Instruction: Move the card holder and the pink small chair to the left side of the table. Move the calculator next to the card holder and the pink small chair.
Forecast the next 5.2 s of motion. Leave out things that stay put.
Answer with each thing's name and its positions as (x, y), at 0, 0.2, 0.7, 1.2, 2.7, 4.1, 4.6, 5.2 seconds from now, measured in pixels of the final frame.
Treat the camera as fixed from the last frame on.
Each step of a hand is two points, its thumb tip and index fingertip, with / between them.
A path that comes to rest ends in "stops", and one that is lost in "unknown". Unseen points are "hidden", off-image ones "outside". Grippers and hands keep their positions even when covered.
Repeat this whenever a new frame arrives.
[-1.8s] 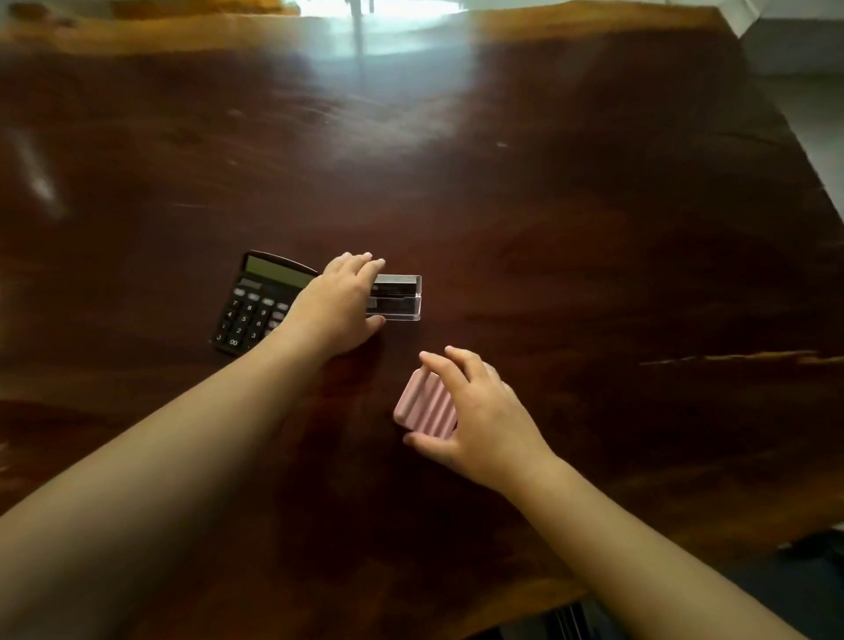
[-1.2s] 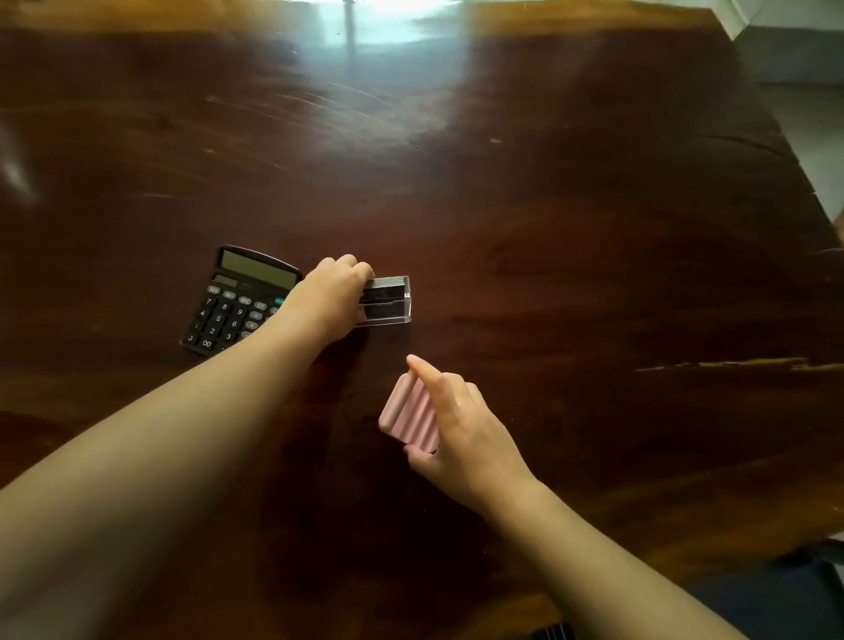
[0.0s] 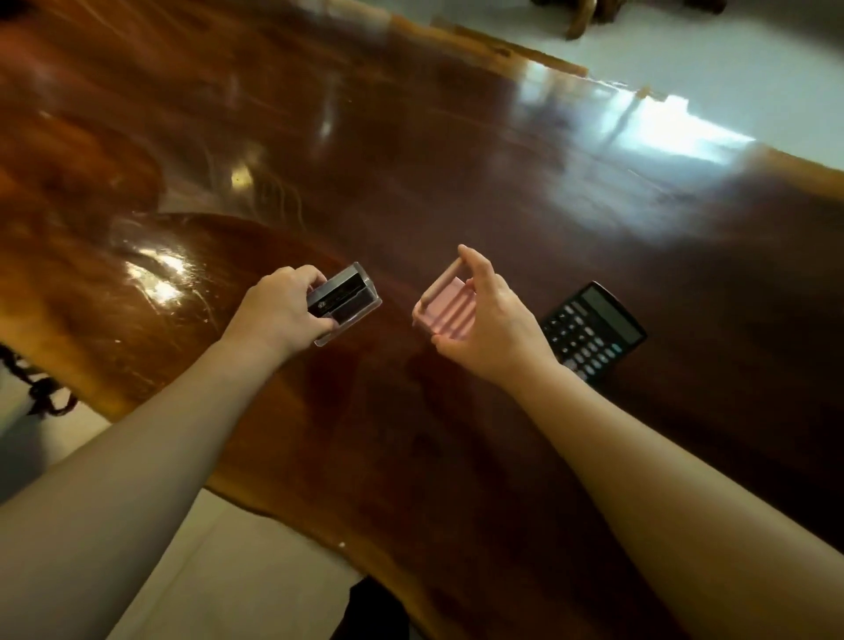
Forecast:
clear card holder: (342, 302) (287, 310) (251, 333) (246, 333) (249, 341) stops
small pink chair: (446, 303) (373, 301) (309, 310) (318, 314) stops
black calculator: (591, 333) (591, 333) (591, 333) (591, 333) (573, 328) (366, 269) (372, 272) (386, 277)
left hand: (335, 325)/(323, 290) (282, 332)/(268, 298) (246, 351)/(228, 320) (260, 334)/(218, 301) (488, 402)/(461, 352) (384, 409)/(356, 367) (379, 392)/(353, 351) (522, 452)/(514, 374)
right hand: (435, 341)/(464, 246) (365, 336)/(381, 245) (301, 344)/(311, 259) (347, 339)/(372, 258) (544, 373)/(601, 286) (361, 320)/(372, 230) (374, 308)/(401, 238) (569, 445)/(623, 391)

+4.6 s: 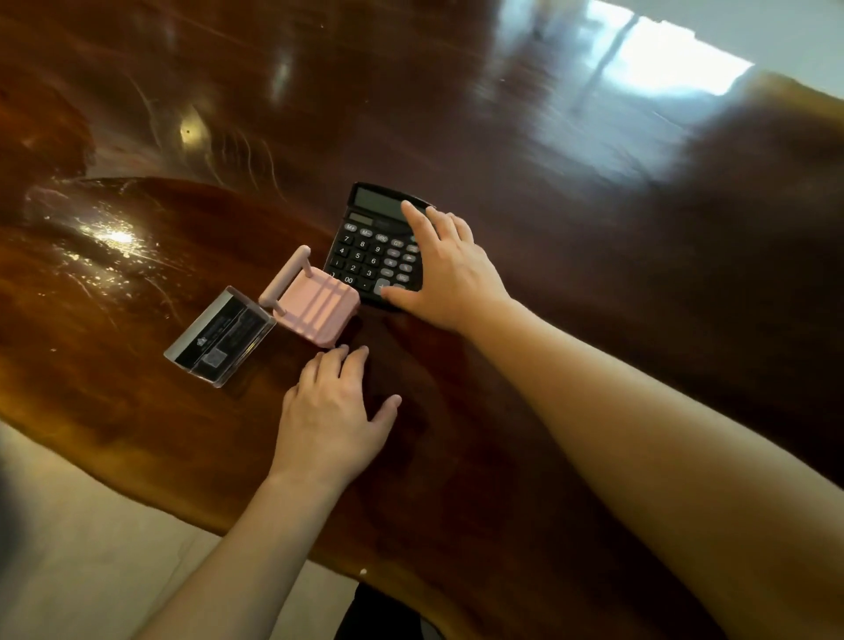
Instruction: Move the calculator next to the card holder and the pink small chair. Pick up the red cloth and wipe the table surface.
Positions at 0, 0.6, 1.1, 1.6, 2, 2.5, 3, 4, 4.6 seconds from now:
left hand: (397, 393)/(360, 344) (591, 470)/(572, 372) outside unknown
right hand: (382, 290)/(410, 201) (652, 461)/(708, 387) outside outside outside outside unknown

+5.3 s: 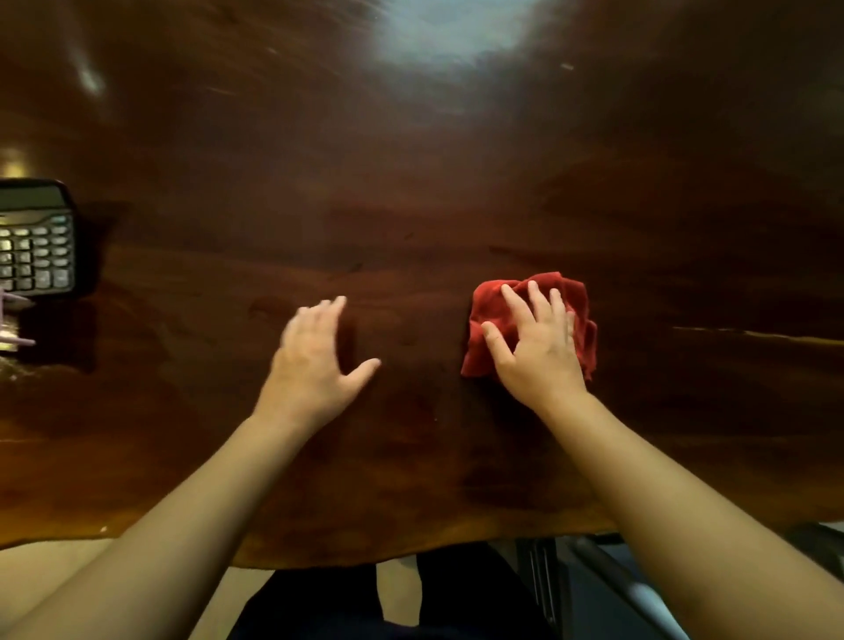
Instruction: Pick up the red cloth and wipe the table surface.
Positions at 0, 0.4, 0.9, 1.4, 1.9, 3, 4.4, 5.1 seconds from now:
red cloth: (530, 327) (528, 327) (481, 328) (329, 326) (227, 356) (543, 410) (203, 483) (245, 398)
left hand: (376, 363)/(335, 299) (281, 391)/(210, 331) (272, 398)/(208, 332) (199, 434)/(140, 369) (171, 443)/(120, 373) (338, 428)/(292, 361) (123, 538)/(69, 492) (172, 458)/(132, 403)
right hand: (490, 325)/(509, 289) (484, 330)/(510, 290) (433, 332)/(454, 288) (273, 344)/(287, 295) (160, 403)/(167, 344) (492, 421)/(507, 367) (155, 538)/(146, 476) (204, 442)/(195, 391)

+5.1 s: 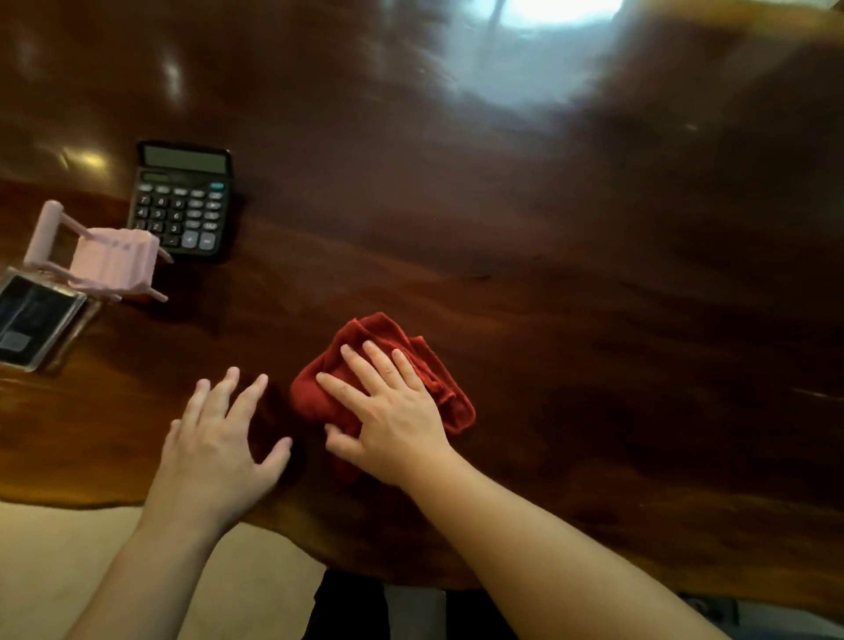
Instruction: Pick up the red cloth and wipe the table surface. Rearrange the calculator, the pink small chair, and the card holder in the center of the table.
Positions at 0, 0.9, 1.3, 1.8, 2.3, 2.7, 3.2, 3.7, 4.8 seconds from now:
small pink chair: (108, 259) (108, 259) (108, 259) (108, 259) (108, 259) (108, 259) (145, 248) (154, 252) (538, 208)
black calculator: (181, 199) (181, 199) (181, 199) (181, 199) (181, 199) (181, 199) (181, 199) (176, 195) (636, 179)
red cloth: (380, 385) (614, 331) (616, 335) (609, 321) stops
left hand: (291, 436)/(259, 372) (498, 346)/(475, 284) (497, 349)/(476, 289) (419, 349)/(369, 295) (197, 306)/(86, 262) (110, 266)/outside (161, 266)/(44, 195) (161, 271)/(67, 206) (554, 218)/(576, 151)
right hand: (327, 424)/(322, 370) (559, 324)/(576, 287) (558, 325)/(578, 287) (546, 313)/(571, 265) (369, 294)/(391, 211) (210, 259)/(218, 154) (176, 265)/(142, 140) (183, 260)/(136, 128) (626, 242)/(650, 123)

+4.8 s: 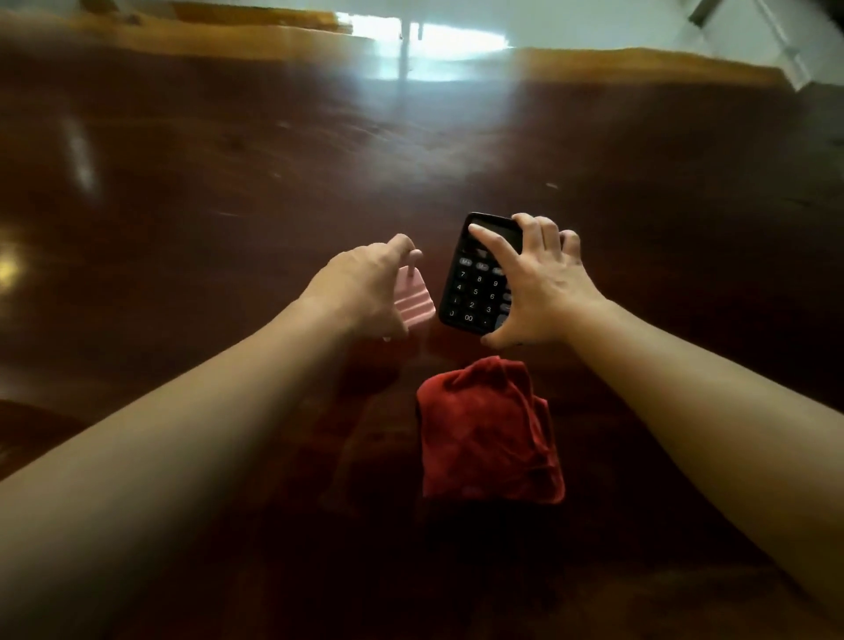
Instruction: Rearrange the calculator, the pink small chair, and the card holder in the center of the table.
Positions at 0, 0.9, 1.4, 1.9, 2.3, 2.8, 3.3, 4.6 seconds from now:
small pink chair: (411, 297) (468, 308) (449, 296) (449, 296) (401, 287) (412, 278) (462, 302) (450, 305)
black calculator: (481, 274) (540, 321) (546, 315) stops
left hand: (399, 338)/(410, 263) (462, 353)/(496, 261) (407, 344)/(376, 256) (174, 405)/(111, 347) (156, 409)/(97, 347) (287, 348)/(248, 283) (301, 361)/(265, 297) outside
right hand: (483, 342)/(479, 222) (541, 380)/(536, 264) (508, 329)/(517, 269) (382, 348)/(398, 329) (357, 336)/(359, 237) (383, 312)/(398, 248) (452, 344)/(457, 287) outside

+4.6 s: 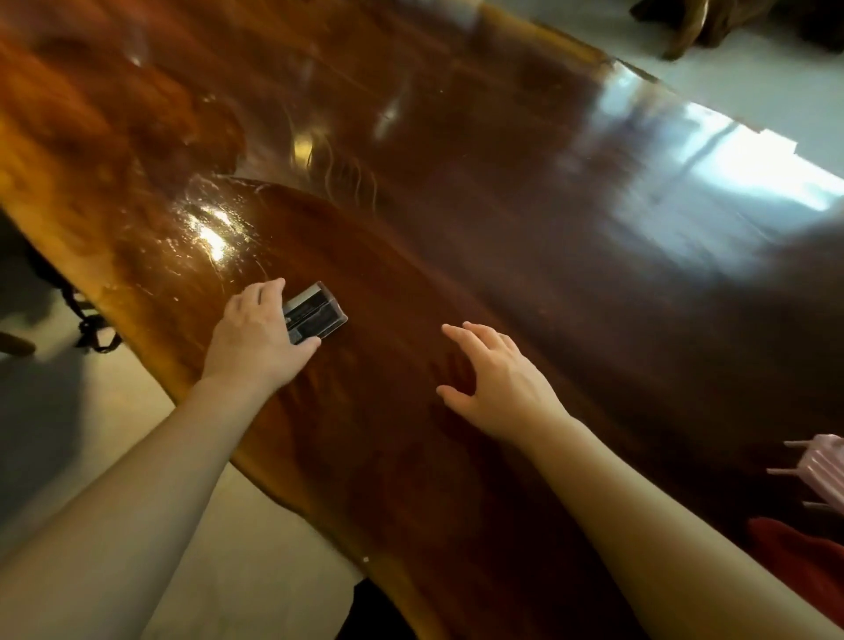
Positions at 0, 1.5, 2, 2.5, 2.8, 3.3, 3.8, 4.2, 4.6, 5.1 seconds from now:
clear card holder: (311, 315) (744, 414) (737, 427) (730, 421) (730, 421) (730, 421) (730, 421) (730, 421) (730, 421) hidden
red cloth: (802, 561) (802, 561) (802, 561) (802, 561) (802, 611) outside outside outside hidden hidden
left hand: (318, 343)/(275, 280) (732, 406)/(761, 396) (733, 418)/(762, 387) (800, 525)/(753, 489) (795, 548)/(731, 528) (843, 592)/(827, 571) outside outside unknown
right hand: (439, 386)/(447, 317) (804, 561)/(839, 515) (843, 589)/outside outside outside outside outside outside unknown

